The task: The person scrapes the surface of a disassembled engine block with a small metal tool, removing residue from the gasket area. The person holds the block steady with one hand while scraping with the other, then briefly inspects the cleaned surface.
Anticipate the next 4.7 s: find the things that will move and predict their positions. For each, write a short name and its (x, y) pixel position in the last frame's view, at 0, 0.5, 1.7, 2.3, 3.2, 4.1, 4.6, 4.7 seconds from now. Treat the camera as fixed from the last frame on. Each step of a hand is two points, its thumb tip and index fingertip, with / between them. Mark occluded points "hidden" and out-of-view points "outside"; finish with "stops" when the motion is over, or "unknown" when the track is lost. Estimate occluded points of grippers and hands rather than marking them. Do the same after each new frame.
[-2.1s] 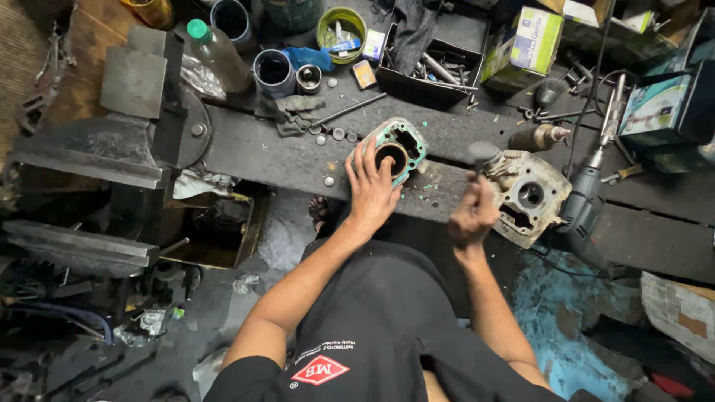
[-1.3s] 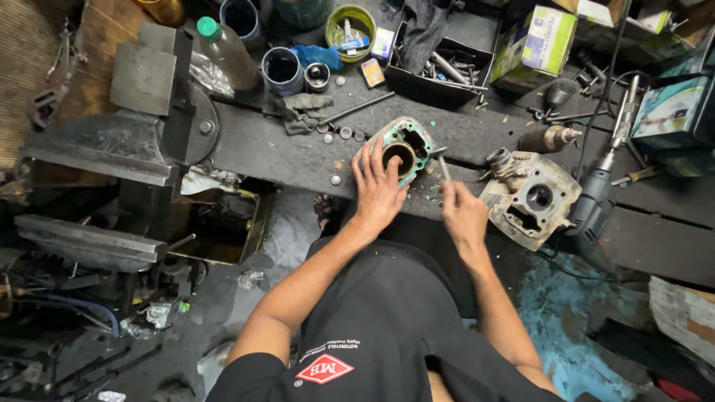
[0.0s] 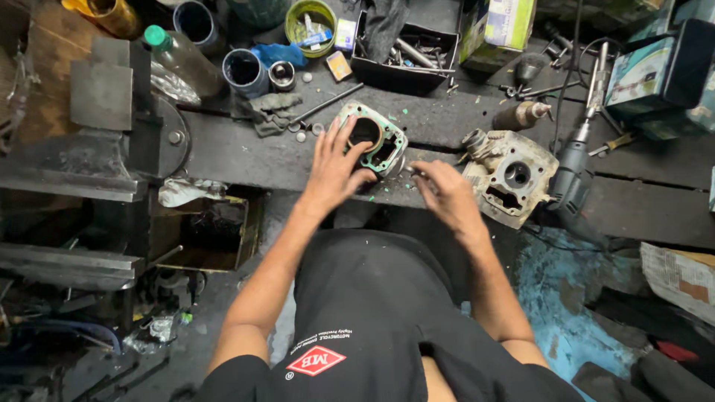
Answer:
metal scraper with disc head: (409, 169) (393, 164) (379, 169) (401, 160) (419, 181) (405, 175) (395, 177) (422, 174)
left hand: (372, 181)/(368, 144) (376, 181)/(365, 138) (381, 181)/(358, 130) (380, 183)/(359, 130) (358, 185)/(346, 127) (359, 184)/(344, 123) stops
right hand: (419, 182)/(419, 169) (406, 173)/(409, 168) (401, 175)/(402, 177) (411, 176)/(409, 178) (421, 184)/(416, 185) (404, 180)/(401, 177) (413, 186)/(411, 184) (427, 187)/(424, 183)

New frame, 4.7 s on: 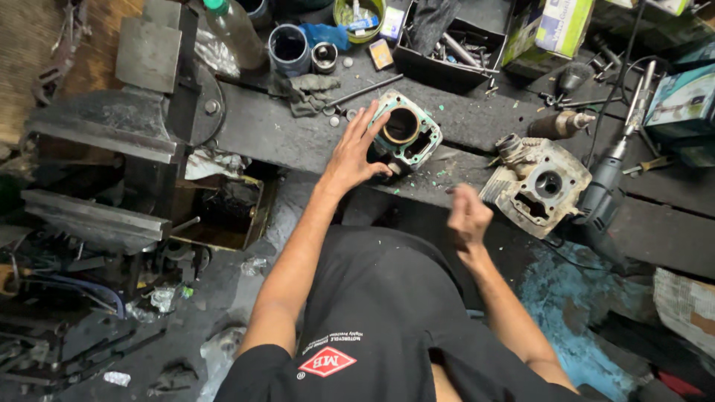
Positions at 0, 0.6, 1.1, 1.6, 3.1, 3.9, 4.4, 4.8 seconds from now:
metal scraper with disc head: (456, 176) (443, 179) (445, 170) (466, 171) (523, 205) (507, 161) (545, 218) (542, 214)
left hand: (388, 176)/(386, 112) (388, 177)/(386, 112) (388, 176)/(387, 111) (388, 175)/(386, 112) (415, 181)/(419, 137) stops
right hand: (459, 190)/(456, 186) (449, 194)/(449, 187) (454, 191)/(451, 189) (456, 192)/(453, 185) (487, 189)/(483, 181) (494, 189)/(487, 186) (503, 201)/(498, 191) (503, 201)/(497, 194)

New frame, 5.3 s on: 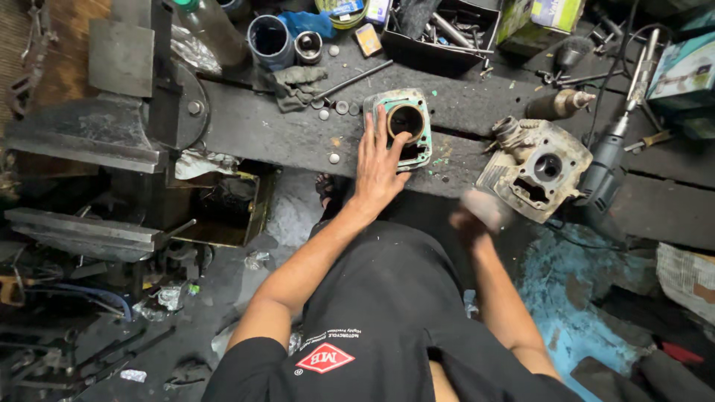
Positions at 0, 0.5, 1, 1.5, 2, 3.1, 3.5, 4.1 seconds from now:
metal scraper with disc head: (478, 208) (421, 169) (477, 159) (531, 182) (441, 166) (500, 154) (445, 161) (458, 157)
left hand: (406, 175)/(406, 135) (406, 175)/(406, 135) (406, 173)/(405, 134) (406, 172)/(404, 132) (405, 172)/(403, 133) (406, 177)/(401, 132) (398, 177)/(392, 137) (422, 173)/(401, 141)
right hand: (473, 185)/(470, 183) (434, 186)/(434, 184) (477, 187)/(473, 184) (487, 186)/(481, 181) (453, 179)/(450, 175) (492, 176)/(483, 170) (448, 170)/(449, 156) (455, 171)/(454, 170)

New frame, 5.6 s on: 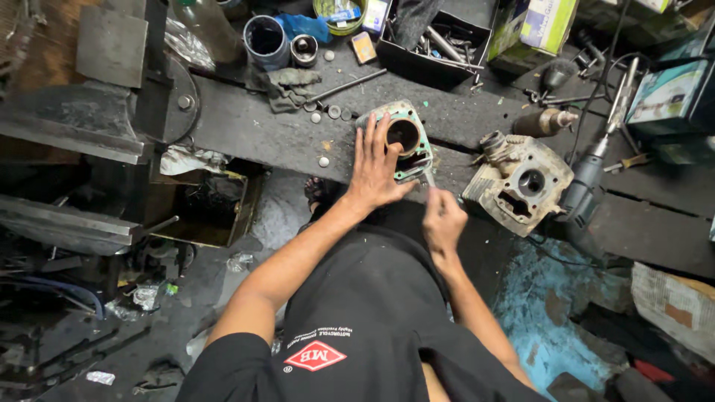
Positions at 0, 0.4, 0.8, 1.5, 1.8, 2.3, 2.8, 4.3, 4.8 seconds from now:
metal scraper with disc head: (429, 176) (423, 176) (423, 178) (458, 181) (423, 170) (463, 166) (503, 220) (484, 185) (518, 194)
right hand: (441, 194)/(437, 193) (433, 189)/(430, 190) (432, 191)/(427, 192) (457, 201)/(452, 193) (437, 182)/(434, 183) (460, 184)/(457, 183) (465, 201)/(461, 195) (474, 197)/(472, 192) (478, 202)/(470, 196)

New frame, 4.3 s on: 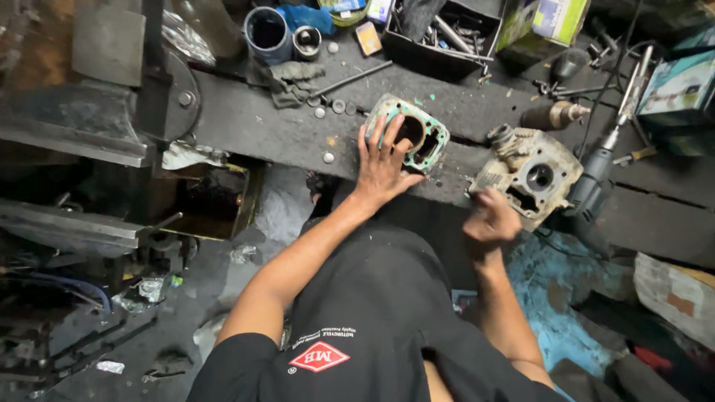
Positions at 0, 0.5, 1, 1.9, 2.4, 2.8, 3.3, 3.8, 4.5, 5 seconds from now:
metal scraper with disc head: (490, 184) (524, 193) (451, 185) (439, 173) (482, 183) (469, 177) (469, 186) (426, 180) (459, 174) (461, 186)
left hand: (422, 180)/(407, 146) (419, 181)/(407, 146) (421, 180)/(407, 145) (423, 181)/(410, 146) (422, 182)/(408, 147) (422, 181)/(408, 145) (424, 182)/(408, 145) (422, 180)/(407, 142) (400, 175)/(401, 138) (403, 159)/(390, 140)
right hand: (480, 197)/(478, 191) (484, 201)/(475, 195) (450, 203)/(450, 194) (455, 193)/(451, 188) (472, 194)/(466, 183) (464, 194)/(462, 184) (458, 203)/(455, 194) (443, 198)/(441, 193) (450, 197)/(452, 187) (457, 198)/(460, 194)

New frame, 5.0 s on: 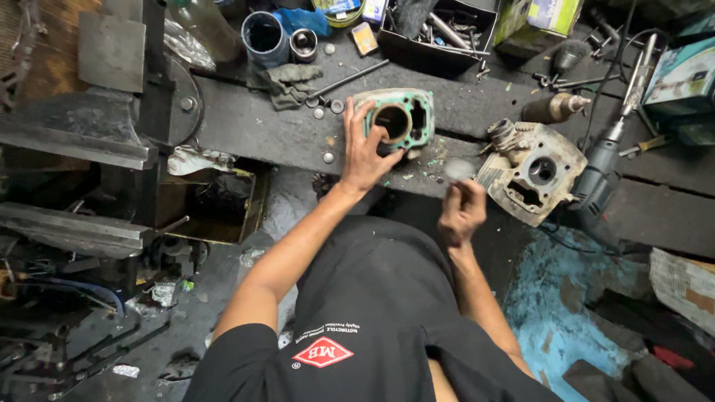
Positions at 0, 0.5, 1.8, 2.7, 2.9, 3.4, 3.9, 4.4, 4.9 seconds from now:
metal scraper with disc head: (458, 176) (455, 164) (478, 181) (416, 153) (500, 169) (453, 171) (413, 156) (433, 160) (473, 154)
left hand: (399, 150)/(384, 131) (404, 150)/(367, 106) stops
right hand: (454, 188)/(458, 184) (453, 176)/(448, 173) (463, 172)/(457, 167) (427, 171)/(428, 164) (470, 185)/(470, 164) (439, 186)/(451, 178) (424, 172)/(423, 167) (443, 180)/(434, 181) (460, 184)/(451, 178)

